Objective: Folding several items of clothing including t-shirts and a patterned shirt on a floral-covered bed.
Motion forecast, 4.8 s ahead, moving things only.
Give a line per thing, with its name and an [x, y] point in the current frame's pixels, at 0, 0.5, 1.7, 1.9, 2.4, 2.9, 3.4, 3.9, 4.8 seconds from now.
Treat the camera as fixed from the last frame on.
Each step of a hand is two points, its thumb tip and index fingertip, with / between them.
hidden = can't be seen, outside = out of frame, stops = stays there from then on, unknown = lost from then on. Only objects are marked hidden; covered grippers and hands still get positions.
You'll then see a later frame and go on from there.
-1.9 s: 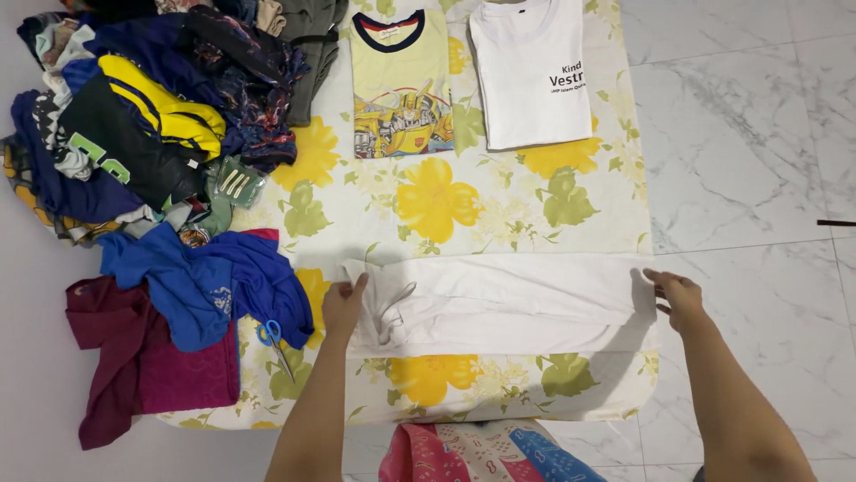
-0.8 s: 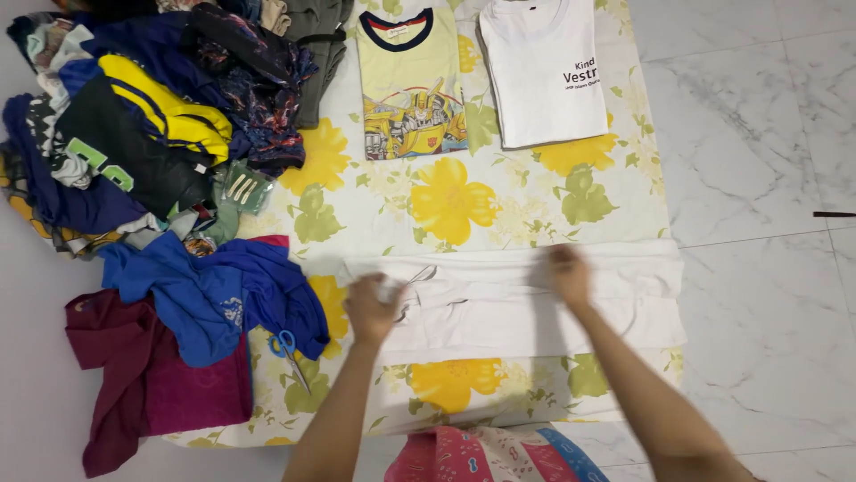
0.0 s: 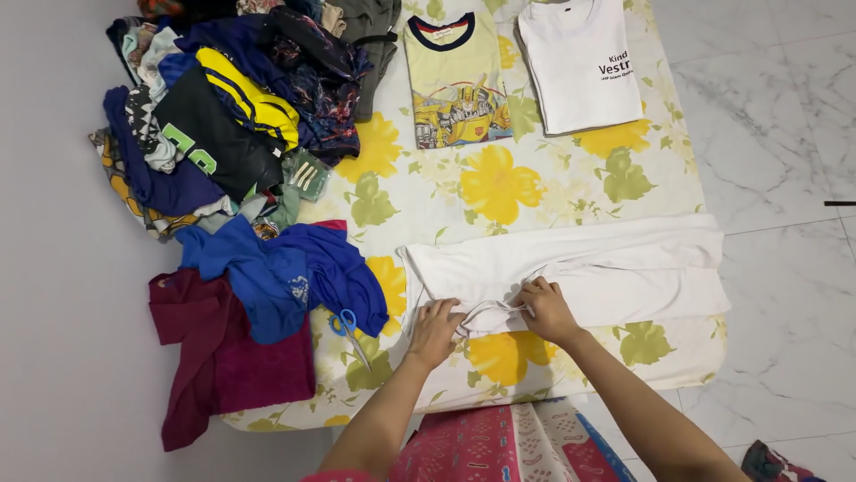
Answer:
white t-shirt with letter C: [564, 277] [563, 272] [561, 268] [563, 273] [566, 267] [577, 270] [560, 275] [510, 273] [497, 264]
left hand: [455, 342]/[463, 319] [454, 287]/[446, 281] [446, 267]/[422, 259] [454, 272]/[441, 264] [481, 274]/[456, 248] [553, 303]/[534, 260] [561, 350]/[547, 322] [465, 270]/[461, 250] [490, 264]/[480, 230]
right hand: [527, 313]/[520, 308] [513, 265]/[521, 257] [608, 268]/[621, 273] [671, 264]/[685, 262] [647, 268]/[681, 255] [673, 244]/[684, 219] [694, 265]/[710, 258] [536, 302]/[524, 274] [478, 259]/[486, 229]

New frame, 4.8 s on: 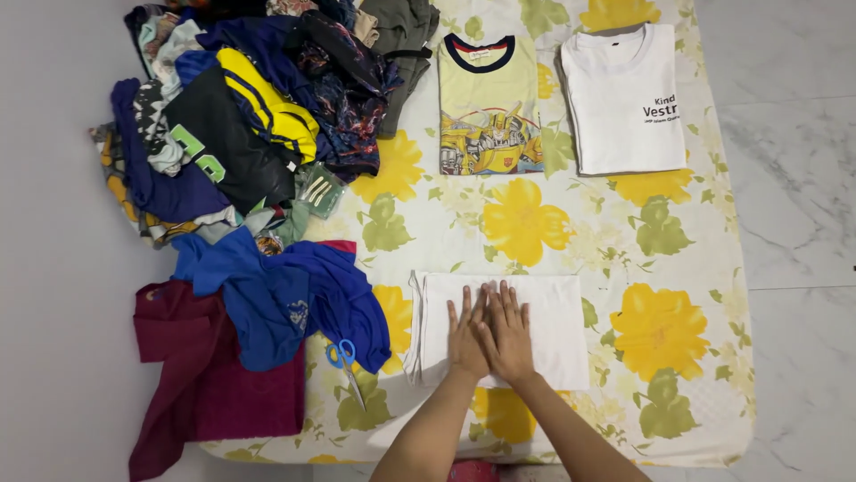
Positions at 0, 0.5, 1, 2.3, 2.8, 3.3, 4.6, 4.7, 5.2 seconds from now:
white t-shirt with letter C: [506, 329] [492, 332] [568, 285] [594, 298] [567, 299] [574, 308] [572, 306] [573, 299] [709, 111]
left hand: [497, 328]/[490, 289] [455, 308]/[422, 274] [473, 267]/[469, 255] [510, 265]/[492, 241] [460, 298]/[461, 309] [484, 319]/[483, 323] [455, 326]/[452, 322] [456, 323]/[448, 316] [518, 295]/[434, 285]
right hand: [486, 323]/[497, 291] [557, 325]/[584, 302] [638, 306]/[641, 301] [646, 316]/[673, 292] [624, 361]/[631, 370] [628, 335]/[625, 325] [639, 316]/[626, 317] [645, 307]/[628, 307] [709, 107]/[690, 105]

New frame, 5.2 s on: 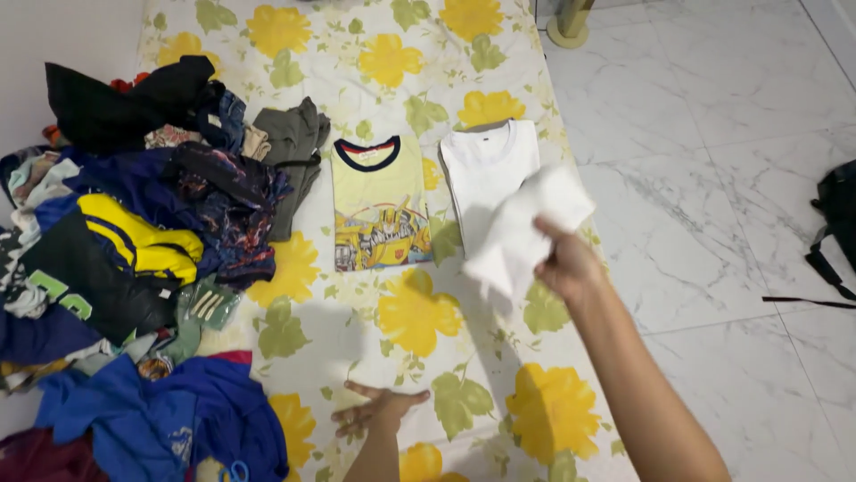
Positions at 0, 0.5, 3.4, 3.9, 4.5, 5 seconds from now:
white t-shirt with letter C: [526, 234] [505, 168] [505, 197] stops
bundle of graphic, teal and striped shirts: [33, 372] [33, 372] [33, 372] [21, 346] outside outside
left hand: [426, 390]/[342, 388] [430, 394]/[400, 383] [264, 425]/[257, 413] [91, 341]/[76, 327] outside outside/[249, 459]
right hand: [540, 220]/[531, 214] [527, 216]/[520, 213] [347, 422]/[350, 406] unknown

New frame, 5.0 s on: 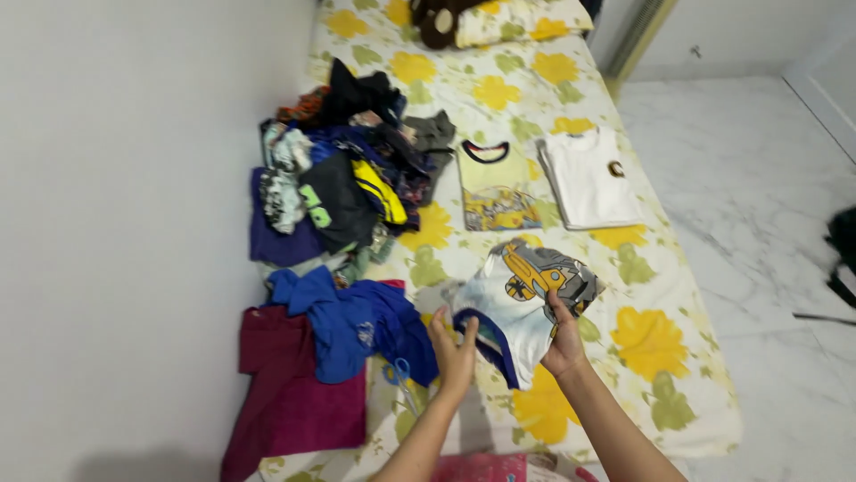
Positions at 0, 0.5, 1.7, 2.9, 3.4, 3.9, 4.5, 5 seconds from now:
bundle of graphic, teal and striped shirts: [519, 301] [531, 335] [471, 278] [362, 330] [313, 356] stops
mint and black-white patterned clothes: [282, 181] [282, 181] [282, 181] [282, 181] [300, 151] [307, 218] [284, 111] [289, 120]
dark purple garment: [277, 238] [277, 238] [277, 238] [277, 238] [314, 209] [300, 270] [324, 187] [369, 268]
left hand: [475, 319]/[449, 306] [523, 370]/[513, 371] [421, 258]/[433, 235] [276, 258]/[266, 241] [313, 197]/[297, 177] [334, 268]/[310, 261] [321, 144]/[293, 109] [330, 157]/[308, 131]
right hand: [548, 293]/[522, 292] [560, 410]/[551, 406] [568, 229]/[557, 206] [420, 338]/[410, 324] unknown

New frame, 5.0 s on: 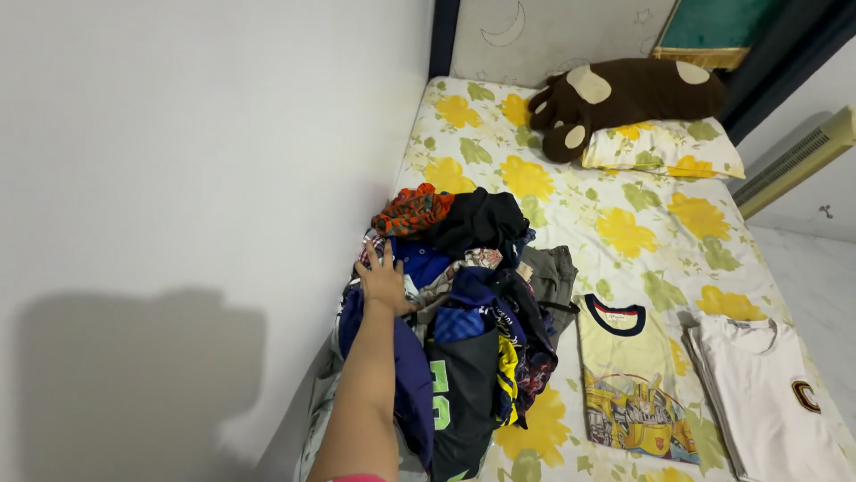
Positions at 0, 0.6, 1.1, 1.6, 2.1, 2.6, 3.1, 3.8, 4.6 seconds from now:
brown floral batik shirt: [475, 260] [429, 277] [353, 396] outside outside outside outside outside outside
royal blue polo shirt: [421, 261] [389, 258] [370, 314] [360, 455] stops
left hand: [415, 306]/[397, 262] [386, 310]/[368, 302] [353, 447]/[333, 428] outside outside outside outside outside outside

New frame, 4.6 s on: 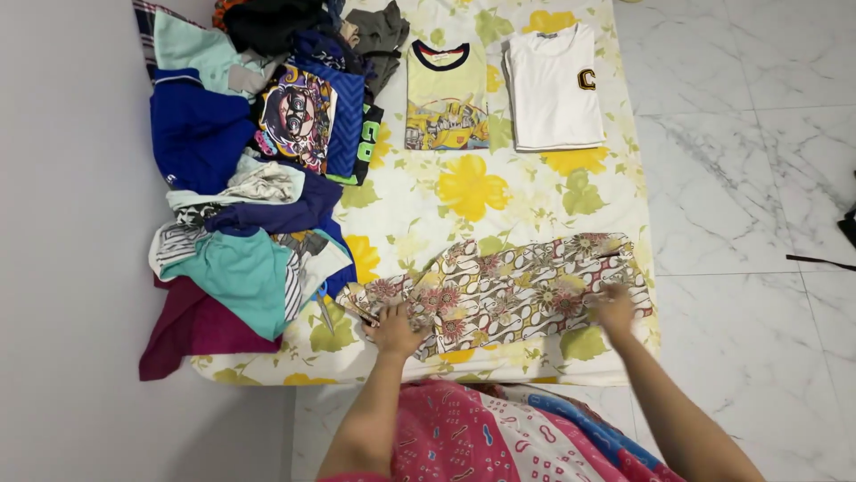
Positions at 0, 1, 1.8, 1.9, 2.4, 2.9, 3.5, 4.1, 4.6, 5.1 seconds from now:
brown floral batik shirt: [508, 292] [481, 281] [523, 144] [521, 153] [487, 266] [489, 276] [496, 276] [486, 287] [495, 287] [486, 280]
left hand: [419, 324]/[406, 298] [338, 236]/[339, 241] [277, 67]/[274, 73] [279, 103]/[278, 109] [353, 325]/[343, 332] [349, 338]/[336, 346] [348, 329]/[339, 320] [350, 364]/[336, 341] [391, 339]/[390, 329] [362, 296]/[384, 313]
right hand: [596, 297]/[608, 290] [624, 294]/[623, 301] [770, 116]/[763, 117] [763, 148]/[757, 145] [633, 320]/[632, 323] [645, 321]/[645, 324] [657, 313]/[656, 312] [637, 349]/[655, 338] [447, 279]/[450, 275] [422, 302]/[412, 304]

